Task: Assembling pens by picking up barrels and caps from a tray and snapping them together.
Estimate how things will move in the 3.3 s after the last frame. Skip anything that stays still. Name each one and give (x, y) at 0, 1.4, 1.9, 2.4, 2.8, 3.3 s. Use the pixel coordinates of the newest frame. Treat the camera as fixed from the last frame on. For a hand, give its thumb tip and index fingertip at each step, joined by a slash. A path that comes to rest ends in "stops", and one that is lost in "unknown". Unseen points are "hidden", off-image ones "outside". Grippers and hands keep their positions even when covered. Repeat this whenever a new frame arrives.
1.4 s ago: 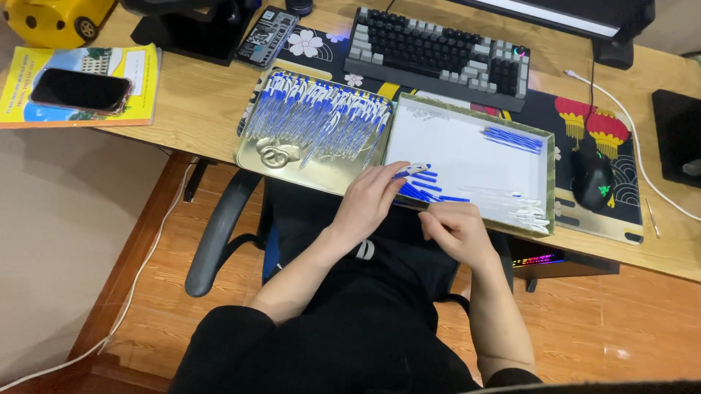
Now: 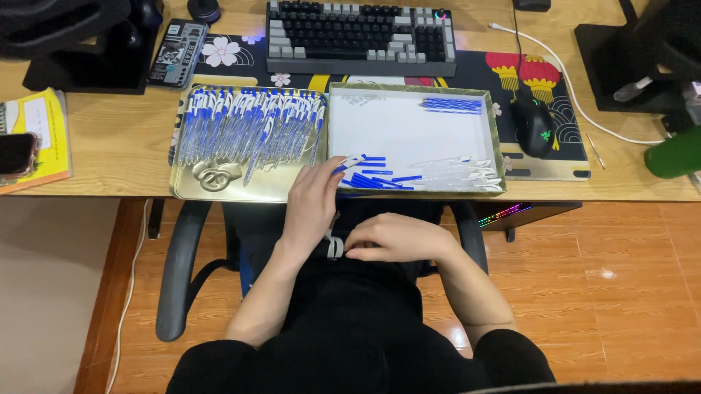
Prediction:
blue and white pen: (344, 165) (334, 158) (320, 152) (312, 162) (299, 135) hidden
left hand: (341, 173)/(345, 158) (332, 167)/(335, 149) (316, 164)/(323, 162) (310, 158)/(317, 153) (307, 141)/(298, 131) (322, 300)/(384, 255)
right hand: (348, 253)/(341, 251) (343, 246)/(340, 236) (346, 245)/(337, 233) (344, 244)/(333, 231) (341, 245)/(331, 230) (459, 299)/(448, 247)

